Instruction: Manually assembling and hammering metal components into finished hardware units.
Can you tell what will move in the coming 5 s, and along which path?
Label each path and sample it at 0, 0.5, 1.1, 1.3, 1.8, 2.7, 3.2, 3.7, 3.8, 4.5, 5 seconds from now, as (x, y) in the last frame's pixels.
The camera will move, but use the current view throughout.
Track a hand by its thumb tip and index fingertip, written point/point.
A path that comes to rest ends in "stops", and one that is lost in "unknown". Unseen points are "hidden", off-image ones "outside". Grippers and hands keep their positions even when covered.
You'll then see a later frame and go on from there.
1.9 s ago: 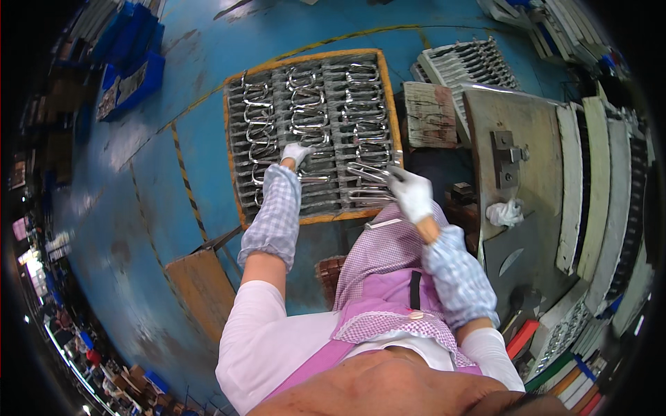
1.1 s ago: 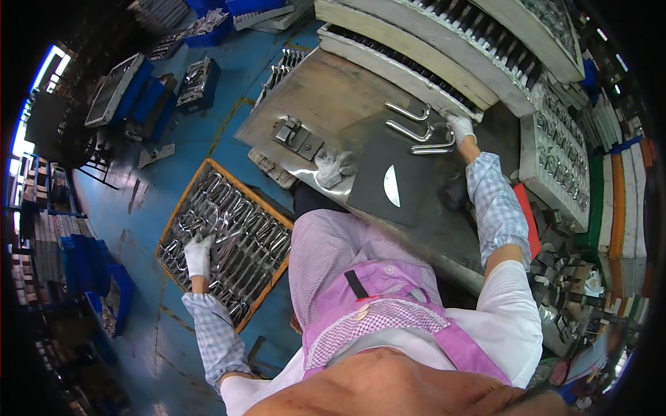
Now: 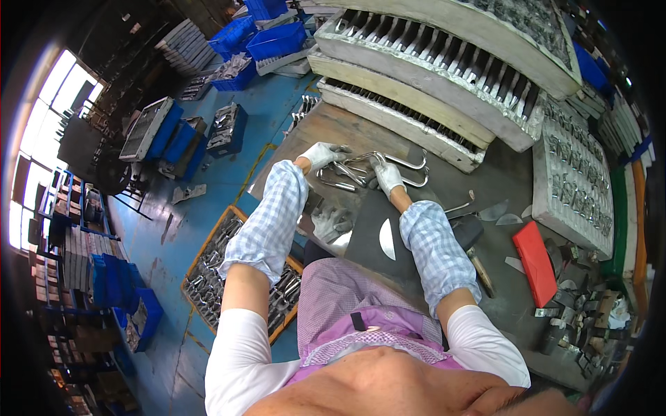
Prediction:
black rubber mallet: (470, 244) (470, 244) (470, 244) (470, 244) (470, 244) (470, 244) (470, 244) (421, 271) (440, 275) (482, 259) (482, 259)
half-moon metal gauge plate: (387, 239) (387, 239) (380, 239) (386, 236) (389, 255) (368, 290) (403, 259) (403, 259) (403, 259) (388, 281) (363, 280)
bent chrome handle: (350, 173) (344, 190) (372, 218) (366, 227) (361, 292) (363, 301) (360, 288) (384, 270) (390, 270) (372, 296) (360, 294)
left hand: (347, 156)/(350, 151) (323, 172)/(324, 163) (372, 230)/(361, 212) (365, 234)/(357, 228) (354, 270)/(364, 276) (356, 279)/(363, 282) (366, 281)/(373, 282) (386, 282)/(369, 283) (384, 284)/(370, 284) (370, 284)/(374, 283) (353, 279)/(360, 283)
right hand: (371, 161)/(371, 168) (360, 154)/(360, 170) (380, 250)/(389, 229) (388, 250)/(393, 230) (388, 265)/(394, 246) (368, 301)/(367, 272) (468, 259)/(481, 243) (421, 287)/(424, 277) (437, 280)/(440, 270) (388, 286)/(392, 263) (369, 289)/(368, 261)

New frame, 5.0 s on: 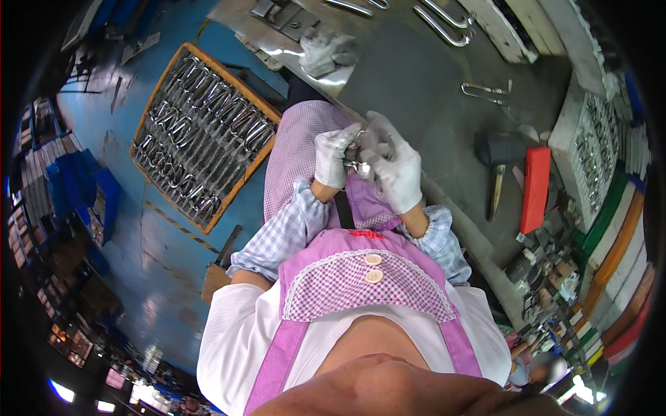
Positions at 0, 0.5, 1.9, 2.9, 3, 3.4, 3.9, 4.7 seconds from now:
half-moon metal gauge plate: (370, 139) (402, 106) (402, 106) (413, 129) (415, 125) (401, 141) (417, 119) (432, 125)
bent chrome handle: (484, 92) (484, 92) (484, 92) (484, 92) (484, 92) (484, 92) (484, 92) (494, 101)
bent chrome handle: (356, 154) (183, 98) hidden hidden hidden hidden hidden hidden
bent chrome handle: (349, 6) (349, 6) (349, 6) (403, 91) (401, 120) (382, 161) (289, 138) (243, 163)
left hand: (351, 133)/(357, 139) (181, 95)/(176, 100) (367, 27)/(369, 16) (399, 100)/(390, 76) (399, 122)/(394, 109) (383, 140)/(386, 141) (275, 115)/(288, 125) (243, 172)/(241, 168)
right hand: (374, 152)/(379, 115) (420, 102)/(439, 88) (417, 104)/(429, 88) (413, 131)/(424, 115) (412, 134)/(424, 117) (401, 158)/(411, 127) (419, 129)/(429, 113) (512, 110)/(514, 96)

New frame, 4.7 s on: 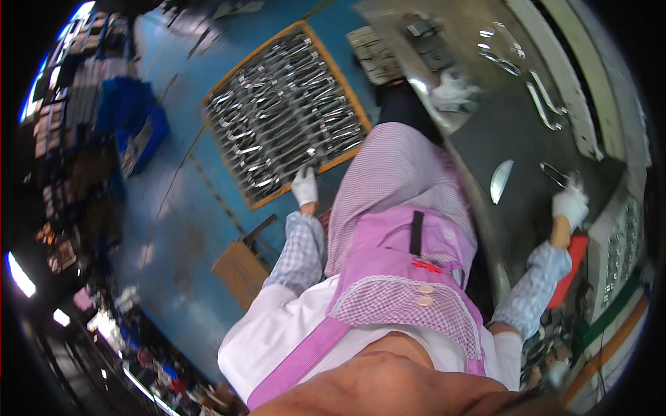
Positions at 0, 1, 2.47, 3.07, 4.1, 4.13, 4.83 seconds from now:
black rubber mallet: (550, 232) (550, 232) (500, 180) (559, 229) stops
half-moon metal gauge plate: (501, 181) (488, 165) hidden (509, 179) (510, 182) (503, 174) (503, 174)
bent chrome handle: (556, 175) (456, 179) (467, 150) (460, 184) (380, 155) (358, 144) (302, 159)
left hand: (312, 166)/(310, 162) (462, 165)/(457, 171) (473, 161)/(469, 152) (470, 171)/(467, 177) (387, 141)/(393, 147) (363, 133)/(367, 139) (291, 159)/(291, 151)
right hand: (569, 186)/(573, 174) (482, 177)/(504, 163) (503, 209)/(513, 194) (499, 179)/(515, 171) (503, 183)/(515, 169) (509, 182)/(520, 170) (521, 172)/(527, 160)

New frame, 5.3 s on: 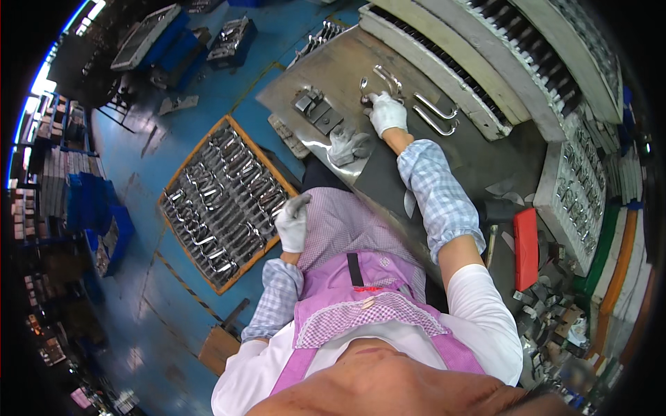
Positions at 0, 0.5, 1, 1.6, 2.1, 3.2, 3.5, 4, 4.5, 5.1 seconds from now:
black rubber mallet: (496, 218) (496, 218) (496, 218) (496, 218) (496, 218) (468, 216) (475, 207) stops
half-moon metal gauge plate: (409, 204) (409, 204) (409, 204) (389, 216) (381, 222) (406, 199) (405, 195) (380, 218) (370, 223) (403, 196)
bent chrome handle: (388, 79) (390, 89) (388, 201) (371, 226) (371, 234) (381, 198) (388, 216) (367, 236) (361, 236) (224, 214)
bent chrome handle: (367, 100) (384, 114) stops
left hand: (303, 204)/(306, 199) (354, 215)/(361, 208) (385, 209)/(382, 188) (373, 213)/(371, 209) (367, 210)/(370, 219) (379, 201)/(380, 201) (381, 210)/(382, 218) (367, 218)/(372, 223) (360, 217)/(368, 221) (231, 218)/(225, 218)
right hand: (372, 107)/(372, 101) (388, 101)/(397, 92) (401, 202)/(401, 190) (390, 219)/(395, 196) (382, 228)/(386, 202) (465, 232)/(474, 223) (413, 206)/(425, 194) (379, 228)/(386, 201) (371, 234)/(370, 204) (424, 188)/(430, 174)

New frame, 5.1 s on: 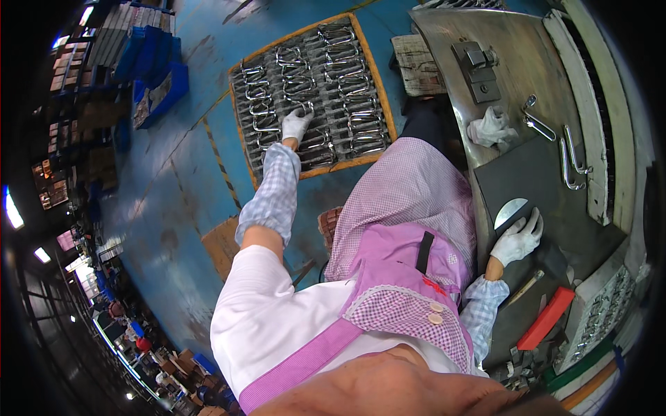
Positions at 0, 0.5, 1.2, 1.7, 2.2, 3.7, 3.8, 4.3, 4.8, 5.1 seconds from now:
bent chrome handle: (565, 166) (565, 166) (565, 166) (565, 166) (565, 166) (565, 166) (565, 166) (565, 166) (550, 177) (486, 194)
bent chrome handle: (539, 125) (539, 125) (539, 125) (532, 113) (482, 188) (308, 151) (310, 156) hidden hidden hidden
left hand: (309, 117)/(302, 112) (304, 124)/(303, 118) (300, 122)/(302, 114) (471, 173)/(483, 175) (485, 177)/(485, 175) (307, 149)/(302, 146) (306, 157)/(306, 151) (297, 157)/(298, 151) (492, 192)/(510, 178) (484, 213)/(488, 195)
right hand: (525, 217)/(537, 208) (525, 219)/(535, 210) (535, 209)/(545, 199) (531, 130)/(536, 122) (509, 209)/(524, 206) (521, 218)/(531, 207) (520, 218)/(531, 206) (544, 213)/(548, 204) (555, 189)/(556, 190) (516, 211)/(533, 206)

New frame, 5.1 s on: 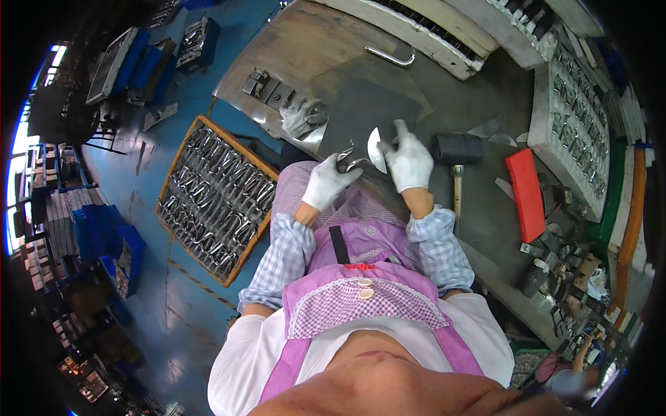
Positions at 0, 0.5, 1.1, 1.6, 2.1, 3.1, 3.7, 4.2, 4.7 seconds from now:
black rubber mallet: (458, 158) (458, 158) (458, 158) (458, 158) (458, 158) (458, 158) (458, 158) (457, 149) (411, 167)
half-moon metal gauge plate: (376, 150) (351, 171) (362, 153) (362, 153) (362, 153) (355, 164) (376, 157) (387, 159) hidden
bent chrome handle: (390, 57) (390, 57) (390, 57) (400, 60) (398, 71) (334, 190) (340, 176) (346, 146) (359, 154)
bent chrome handle: (349, 160) (340, 195) (268, 207) (235, 234) (238, 228) hidden hidden hidden hidden
left hand: (355, 174)/(348, 160) (337, 181)/(341, 171) (265, 192)/(272, 196) (231, 240)/(233, 234) (231, 236)/(231, 231) (331, 170)/(340, 168) (339, 162)/(346, 163) (344, 148)/(352, 148) (360, 155)/(360, 149)
right hand: (377, 148)/(389, 130) (353, 179)/(357, 155) (390, 111)/(395, 94) (418, 58)/(421, 54) (427, 63)/(424, 56) (359, 172)/(363, 147) (382, 166)/(389, 145) (452, 155)/(448, 161) (411, 181)/(418, 167)

